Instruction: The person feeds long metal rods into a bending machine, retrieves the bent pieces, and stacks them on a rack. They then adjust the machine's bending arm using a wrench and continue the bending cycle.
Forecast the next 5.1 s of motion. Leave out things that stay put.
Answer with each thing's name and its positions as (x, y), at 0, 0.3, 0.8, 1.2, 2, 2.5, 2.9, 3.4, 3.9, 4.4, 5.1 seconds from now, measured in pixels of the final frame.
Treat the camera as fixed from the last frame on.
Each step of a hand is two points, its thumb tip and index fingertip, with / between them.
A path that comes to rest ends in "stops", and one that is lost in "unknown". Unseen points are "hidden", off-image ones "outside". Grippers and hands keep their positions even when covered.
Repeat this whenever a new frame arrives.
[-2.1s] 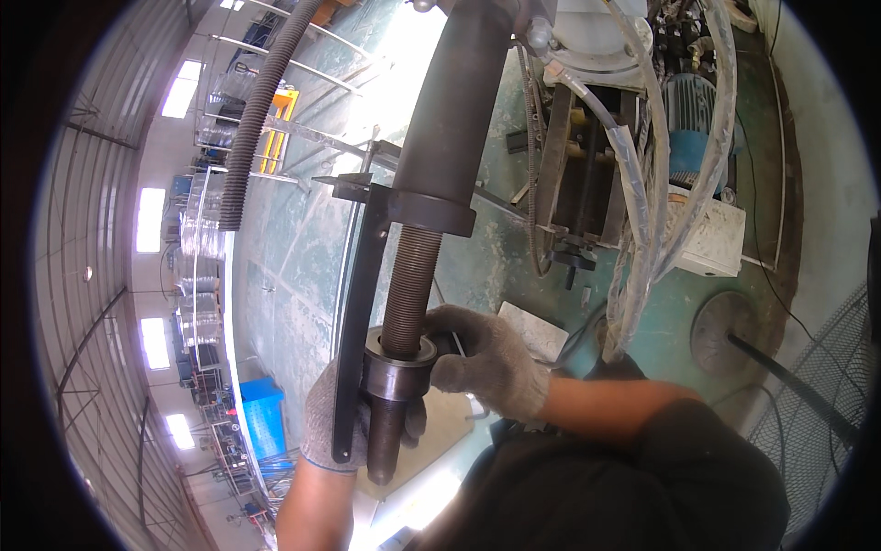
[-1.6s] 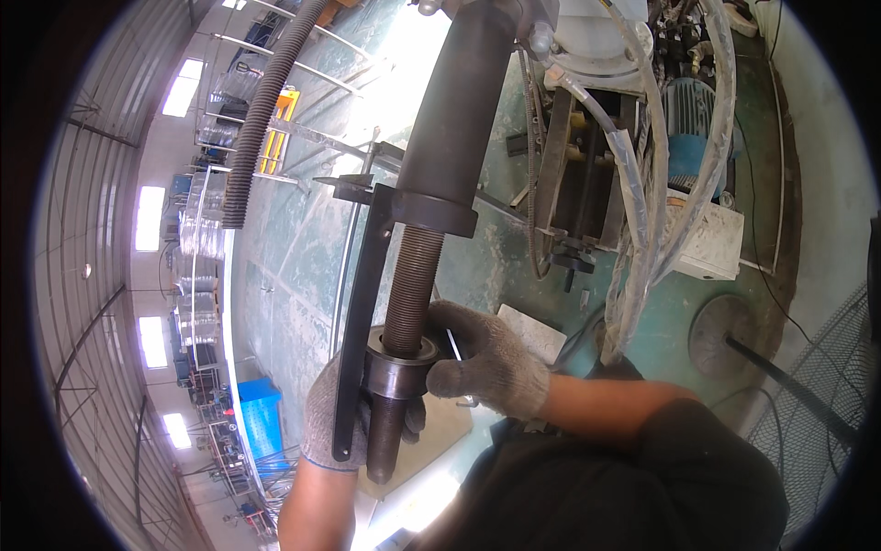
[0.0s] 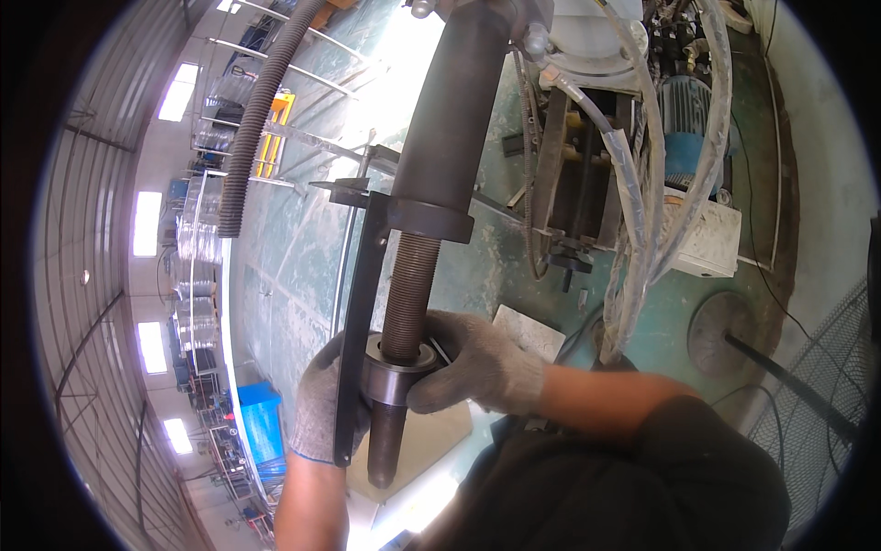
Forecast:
silver hex key: (442, 354) (449, 362) (467, 357) (561, 349) (610, 386) (577, 399) (467, 405) (436, 358) hidden hidden hidden
round steel locking collar: (398, 375) (398, 374) (398, 371) (404, 350) (408, 335) (414, 337) (416, 330) (422, 330) stops
left hand: (357, 339)/(375, 334) (346, 336)/(368, 330) (345, 335)/(400, 329) (355, 329)/(409, 328) (354, 303)/(421, 329) (366, 300)/(423, 340) (371, 300)/(432, 328) (367, 300)/(440, 321) (370, 293)/(447, 318) stops
right hand: (411, 406)/(384, 345) (403, 408)/(391, 345) (437, 373)/(419, 334) (553, 330)/(533, 304) (578, 393)/(582, 380) (558, 430)/(563, 383) (490, 418)/(466, 393) (448, 366)/(439, 353) (453, 364)/(415, 366) (452, 354)/(417, 345) (463, 346)/(439, 336)

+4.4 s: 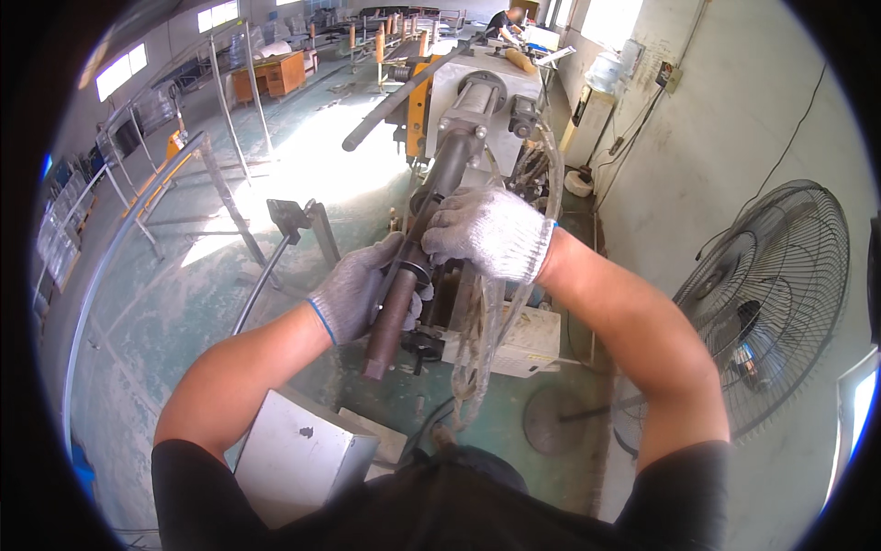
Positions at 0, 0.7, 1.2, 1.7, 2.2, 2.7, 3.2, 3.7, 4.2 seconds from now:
silver hex key: hidden hidden (452, 244) (466, 263) (491, 267) (447, 255) (440, 254) (439, 255) (450, 243)
right hand: (452, 252)/(436, 244) (452, 257)/(442, 247) (470, 233)/(470, 220) (495, 285)/(502, 288) (465, 254)/(458, 248) (467, 254)/(453, 243) (465, 240)/(441, 240) (462, 251)/(446, 248) (463, 234)/(473, 231)

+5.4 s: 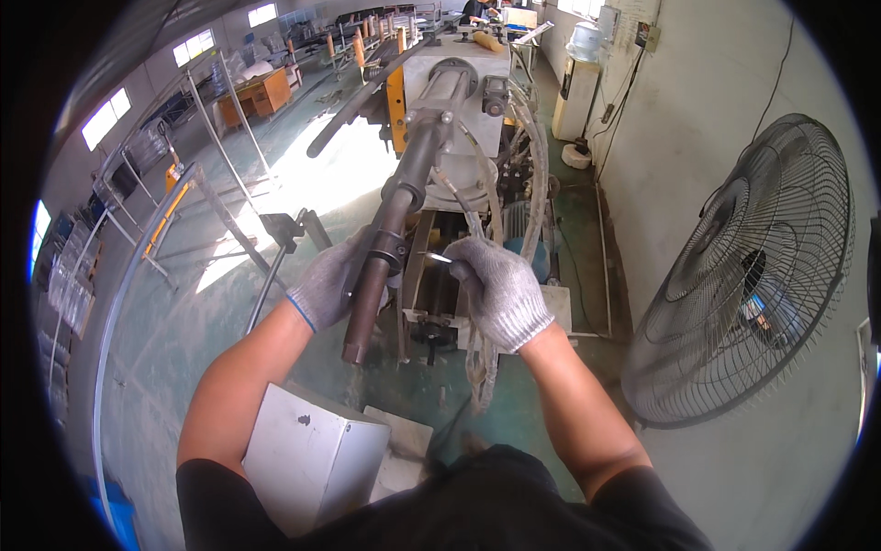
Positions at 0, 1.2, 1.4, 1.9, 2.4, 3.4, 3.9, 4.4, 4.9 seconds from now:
silver hex key: (443, 259) (410, 243) (411, 242) hidden hidden hidden hidden hidden hidden
right hand: (458, 268)/(455, 250) (427, 241)/(411, 231) (438, 240)/(427, 231) (405, 245)/(418, 238) (428, 243)/(412, 234) (409, 245)/(420, 236) (422, 239)/(415, 234) (420, 245)/(417, 234) (423, 247)/(420, 237)

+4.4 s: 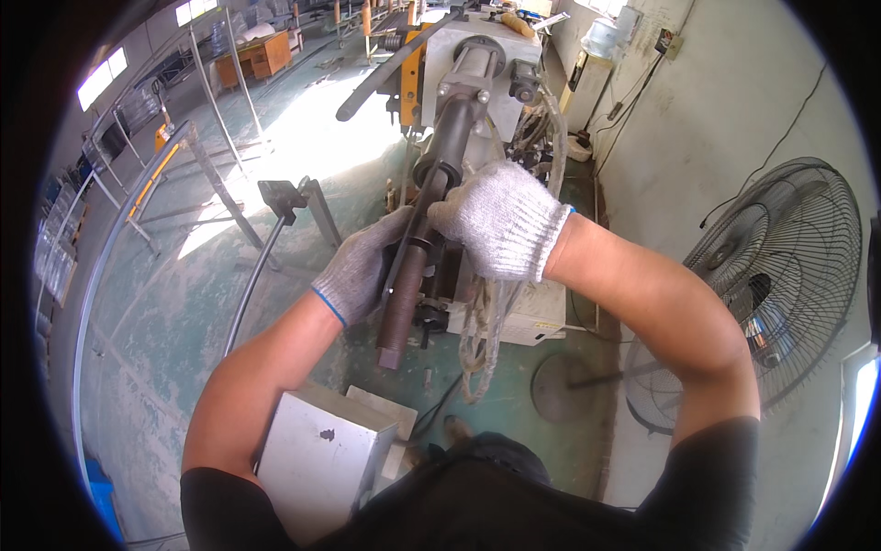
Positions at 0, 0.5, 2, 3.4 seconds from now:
left hand: (401, 209)/(424, 217) (401, 204)/(426, 222) (470, 348)/(447, 317) (361, 311)/(363, 285)
right hand: (460, 234)/(457, 222) (464, 237)/(462, 226) (430, 203)/(427, 209) (448, 242)/(417, 222)

